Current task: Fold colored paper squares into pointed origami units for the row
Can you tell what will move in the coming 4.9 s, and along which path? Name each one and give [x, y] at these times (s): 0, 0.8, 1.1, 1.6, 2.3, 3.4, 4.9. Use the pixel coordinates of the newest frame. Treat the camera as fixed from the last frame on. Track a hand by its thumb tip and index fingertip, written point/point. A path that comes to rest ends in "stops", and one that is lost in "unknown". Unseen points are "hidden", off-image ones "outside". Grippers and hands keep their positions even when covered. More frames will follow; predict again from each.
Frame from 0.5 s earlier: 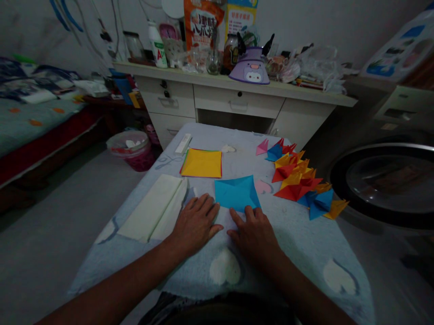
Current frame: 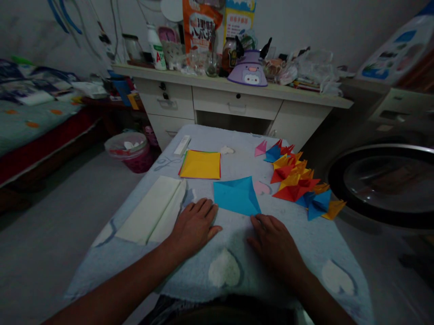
left hand: [219, 227]/[218, 209] [209, 203]/[215, 195] [209, 192]/[214, 183] [208, 192]/[213, 180] [217, 192]/[214, 178] [212, 202]/[222, 184] [227, 211]/[223, 211]
right hand: [251, 237]/[250, 220] [261, 217]/[256, 210] [241, 211]/[238, 189] [246, 213]/[237, 213] [255, 210]/[246, 211] [258, 217]/[253, 217] [255, 212]/[253, 214]

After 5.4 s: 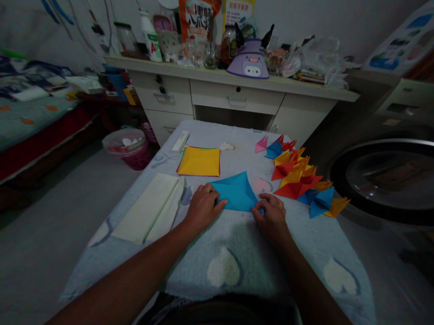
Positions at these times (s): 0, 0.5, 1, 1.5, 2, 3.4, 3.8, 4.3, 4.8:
left hand: [227, 201]/[219, 206] [224, 201]/[217, 201] [235, 219]/[240, 214] [238, 225]/[240, 215] [223, 226]/[223, 214] [214, 213]/[216, 196] [220, 207]/[225, 203] [212, 205]/[222, 206] [216, 192]/[214, 184]
right hand: [255, 208]/[255, 211] [255, 208]/[256, 211] [254, 208]/[256, 211] [249, 217]/[240, 213] [234, 225]/[231, 208] [264, 204]/[261, 199] [254, 196]/[251, 185] [258, 193]/[260, 185] [256, 191]/[258, 182]

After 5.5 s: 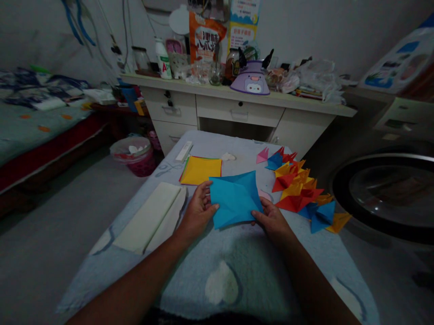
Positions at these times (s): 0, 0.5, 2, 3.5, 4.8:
blue paper square: [235, 200] [236, 199] [232, 206] [238, 219] [237, 204]
left hand: [220, 205]/[210, 184] [225, 209]/[227, 203] [212, 208]/[220, 191] [223, 228]/[240, 223] [218, 210]/[223, 203]
right hand: [251, 212]/[250, 200] [251, 210]/[251, 201] [254, 217]/[248, 213] [256, 206]/[256, 204] [251, 212]/[251, 211]

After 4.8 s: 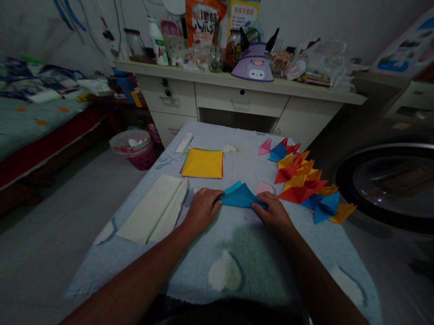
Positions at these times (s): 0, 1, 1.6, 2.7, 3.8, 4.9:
left hand: [220, 202]/[225, 195] [224, 205]/[229, 202] [233, 219]/[233, 211] [207, 209]/[209, 199] [208, 196]/[212, 192] [213, 212]/[215, 209]
right hand: [253, 204]/[253, 203] [257, 202]/[258, 196] [243, 212]/[234, 207] [242, 207]/[246, 189] [256, 206]/[255, 205] [250, 211]/[250, 211]

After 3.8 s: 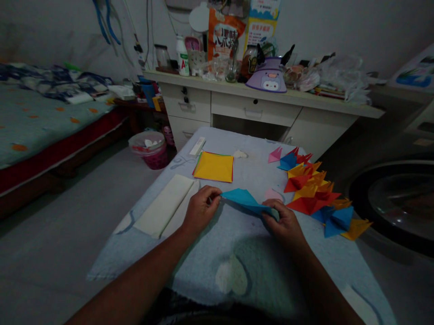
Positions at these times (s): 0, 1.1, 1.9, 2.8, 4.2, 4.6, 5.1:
blue paper square: [244, 200] [243, 206] [245, 204] [243, 205] [261, 191] [248, 198] [242, 203]
left hand: [218, 199]/[222, 195] [222, 214]/[223, 212] [233, 221]/[236, 220] [210, 221]/[211, 221] [232, 193]/[230, 195] [229, 184]/[228, 179] [229, 197]/[231, 192]
right hand: [265, 213]/[264, 211] [259, 217]/[258, 217] [254, 218]/[247, 216] [252, 238]/[248, 222] [286, 197]/[287, 198] [269, 192]/[271, 188] [252, 204]/[247, 200]

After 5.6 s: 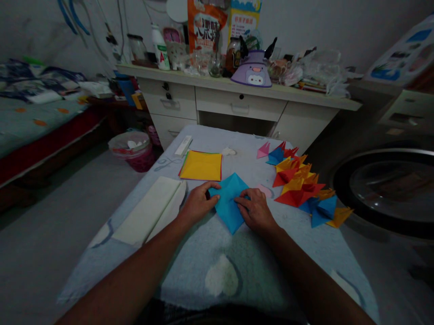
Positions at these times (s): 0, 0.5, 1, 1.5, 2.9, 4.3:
left hand: [219, 197]/[220, 189] [219, 198]/[223, 188] [219, 196]/[223, 188] [217, 198]/[223, 188] [222, 198]/[226, 198] [226, 200]/[228, 198]
right hand: [239, 205]/[233, 200] [235, 208]/[230, 197] [230, 210]/[226, 194] [225, 211]/[224, 190] [229, 206]/[227, 197] [248, 201]/[246, 191]

